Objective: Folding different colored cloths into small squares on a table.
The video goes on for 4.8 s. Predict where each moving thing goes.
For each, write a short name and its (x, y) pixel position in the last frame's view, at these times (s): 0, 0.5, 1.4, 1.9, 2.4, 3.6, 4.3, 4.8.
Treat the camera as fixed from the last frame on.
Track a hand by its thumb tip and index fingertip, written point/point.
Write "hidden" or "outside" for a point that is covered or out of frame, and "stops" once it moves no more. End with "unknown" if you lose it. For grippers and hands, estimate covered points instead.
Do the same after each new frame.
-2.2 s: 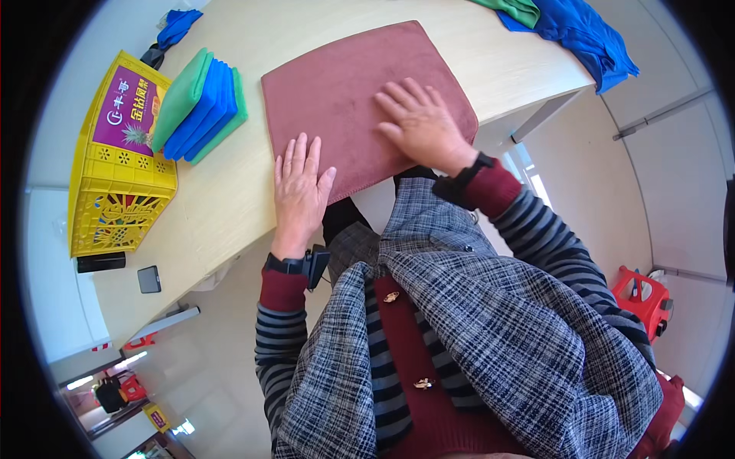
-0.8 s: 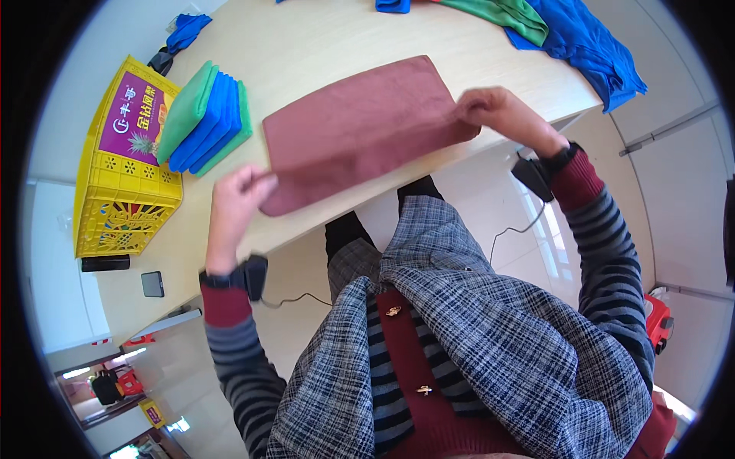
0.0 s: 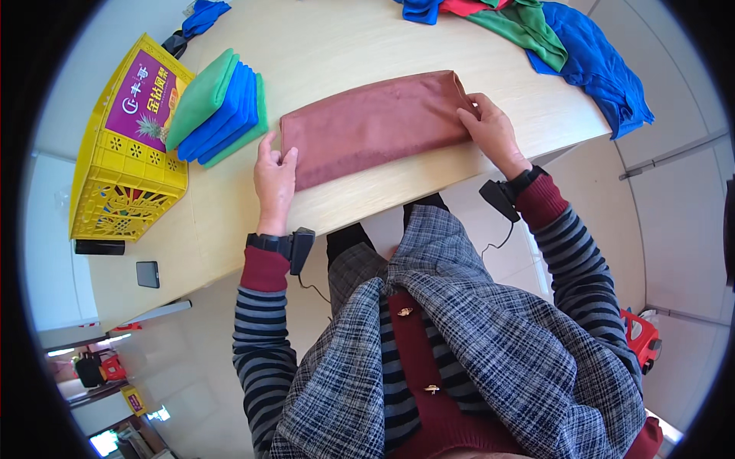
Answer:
left hand: (294, 152)/(277, 136) (286, 167)/(270, 144) (360, 179)/(361, 157) (365, 177)/(362, 156) (349, 177)/(334, 148) (311, 182)/(294, 172) (287, 150)/(293, 140) (348, 95)/(349, 91)
right hand: (459, 110)/(464, 101) (460, 110)/(464, 97) (414, 163)/(403, 147) (404, 161)/(400, 146) (421, 138)/(429, 106) (455, 122)/(457, 95) (361, 184)/(376, 125) (345, 219)/(347, 170)

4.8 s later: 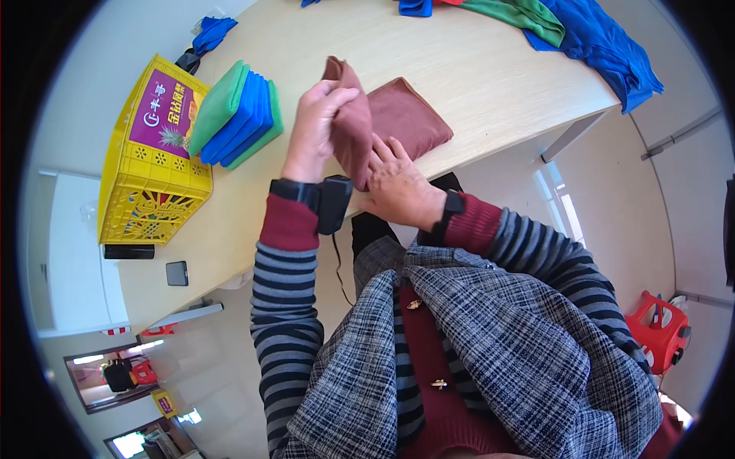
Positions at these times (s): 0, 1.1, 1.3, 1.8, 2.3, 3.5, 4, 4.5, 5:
left hand: (349, 87)/(351, 84) (377, 155)/(370, 125) (385, 161)/(374, 126) (382, 157)/(369, 126) (365, 121)/(349, 101) (371, 151)/(351, 121) (371, 141)/(350, 116) (381, 172)/(366, 139) (377, 168)/(365, 140)
right hand: (360, 205)/(359, 158) (380, 216)/(373, 178) (352, 157)/(350, 125) (402, 108)/(404, 82) (377, 116)/(376, 89) (395, 114)/(394, 82) (381, 125)/(377, 96) (381, 159)/(372, 120) (397, 157)/(378, 126)

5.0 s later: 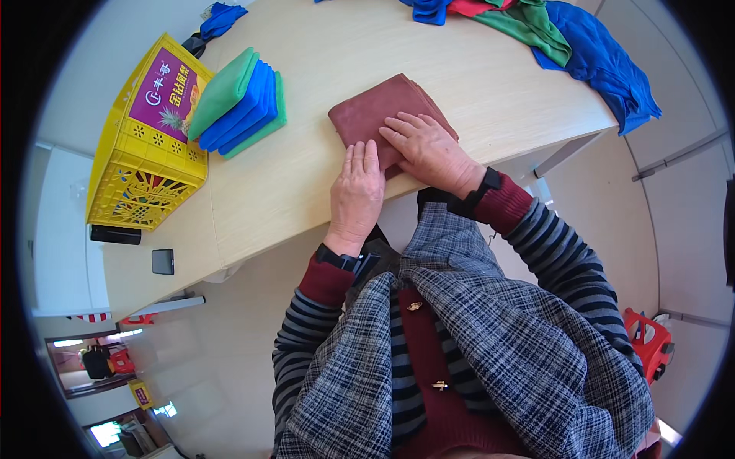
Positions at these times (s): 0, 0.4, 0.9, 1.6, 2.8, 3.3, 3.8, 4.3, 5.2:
reddish-brown cloth: (386, 120) (386, 120) (386, 120) (386, 120) (386, 120) (390, 124) (380, 134) stops
left hand: (380, 170)/(371, 140) (372, 167)/(369, 140) (372, 175)/(372, 143) (363, 137)/(357, 108) (387, 154)/(371, 125) (390, 169)/(367, 138) (410, 193)/(393, 162) (396, 136)/(380, 106) (392, 142)/(375, 112)
right hand: (401, 160)/(385, 128) (418, 143)/(402, 121) (434, 140)/(419, 114) (377, 122)/(370, 94) (391, 139)/(394, 107) (424, 158)/(426, 135) (399, 130)/(407, 117) (387, 142)/(396, 107) (385, 141)/(388, 106)

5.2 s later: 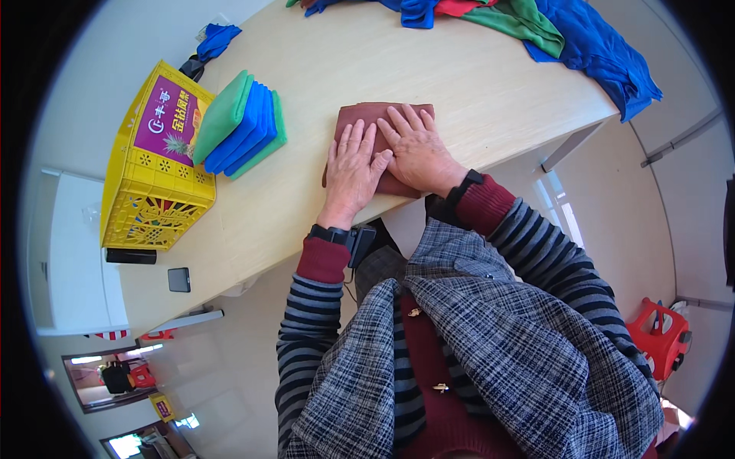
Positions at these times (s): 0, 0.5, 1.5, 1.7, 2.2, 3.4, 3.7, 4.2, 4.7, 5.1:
reddish-brown cloth: (379, 147) (361, 169) (200, 105) (213, 107) stops
left hand: (389, 155)/(371, 126) (360, 236)/(368, 228) (188, 113)/(194, 111) (200, 117)/(207, 116) (202, 132)/(214, 132) (439, 251)/(439, 253) (446, 236)/(446, 240) (459, 209)/(461, 214) (438, 219)/(438, 221) (400, 227)/(401, 225)
right hand: (382, 154)/(383, 119) (371, 161)/(375, 125) (406, 167)/(404, 139) unknown

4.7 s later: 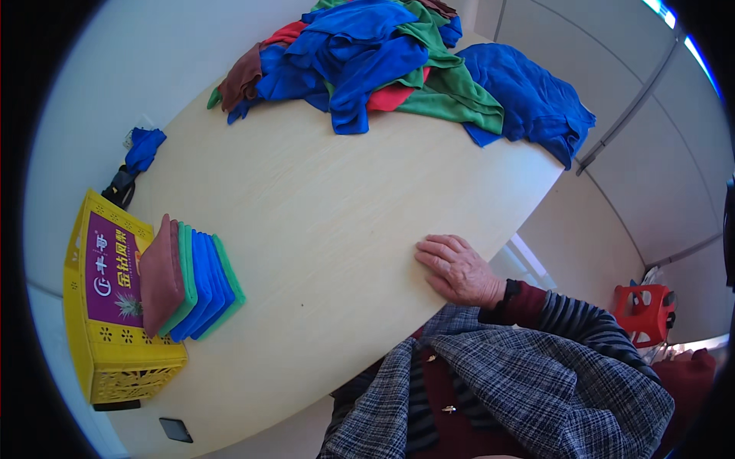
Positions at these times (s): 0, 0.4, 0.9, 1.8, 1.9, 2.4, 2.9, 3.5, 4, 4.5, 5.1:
blue cloth: (367, 83) (367, 83) (367, 83) (371, 81) (369, 82) (356, 93) (364, 242) (383, 254) (338, 213) (332, 115) (369, 258)
left hand: (407, 316)/(407, 316) (375, 337)/(373, 333) (374, 385)/(374, 362) (348, 349)/(346, 347) (348, 349)/(345, 347) (346, 349)/(346, 348) (343, 339)/(343, 340) (297, 210)/(299, 202) (123, 175)/(132, 167) (98, 167)/(106, 171) (245, 373)/(244, 364)
right hand: (433, 279)/(420, 256) (425, 280)/(415, 258) (436, 270)/(423, 251) (415, 55)/(418, 61) (412, 55)/(416, 59) (351, 149)/(350, 149) (407, 348)/(399, 345) (487, 315)/(477, 311) (506, 215)/(492, 206) (541, 38)/(537, 29) (553, 189)/(547, 187)

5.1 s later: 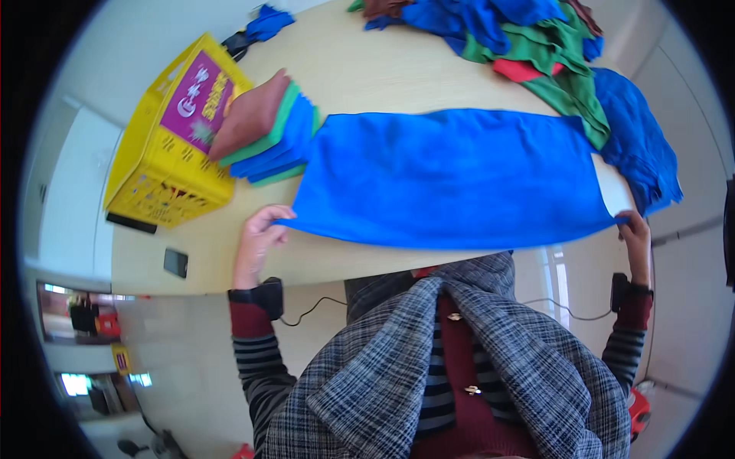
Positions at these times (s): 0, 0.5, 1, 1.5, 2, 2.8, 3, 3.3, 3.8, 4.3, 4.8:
reddish-brown cloth: (250, 117) (250, 117) (250, 117) (250, 117) (240, 100) stops
blue cloth: (448, 178) (446, 194) (432, 206) (414, 191) (414, 187) (436, 158) (447, 145) (443, 142) (461, 153) (470, 134) (459, 63)
stack of folded green and blue cloths: (279, 143) (279, 143) (279, 143) (279, 143) (263, 125) (270, 126) stops
left hand: (281, 224)/(286, 215) (358, 163)/(366, 154) (412, 159)/(414, 120) (327, 178)/(321, 168) (301, 151)/(298, 146) (445, 263)/(447, 246) (409, 254)/(412, 232) (340, 197)/(330, 160) (272, 175)/(258, 167) (222, 99)/(207, 102) (288, 15)/(286, 10)
right hand: (621, 223)/(618, 218) (526, 148)/(516, 136) (429, 157)/(402, 137) (448, 158)/(428, 152) (465, 156)/(445, 149) (448, 71)/(433, 63) (490, 46)/(475, 38) (544, 40)/(531, 30) (570, 63)/(563, 52) (605, 48)/(608, 51) (574, 8)/(570, 10)

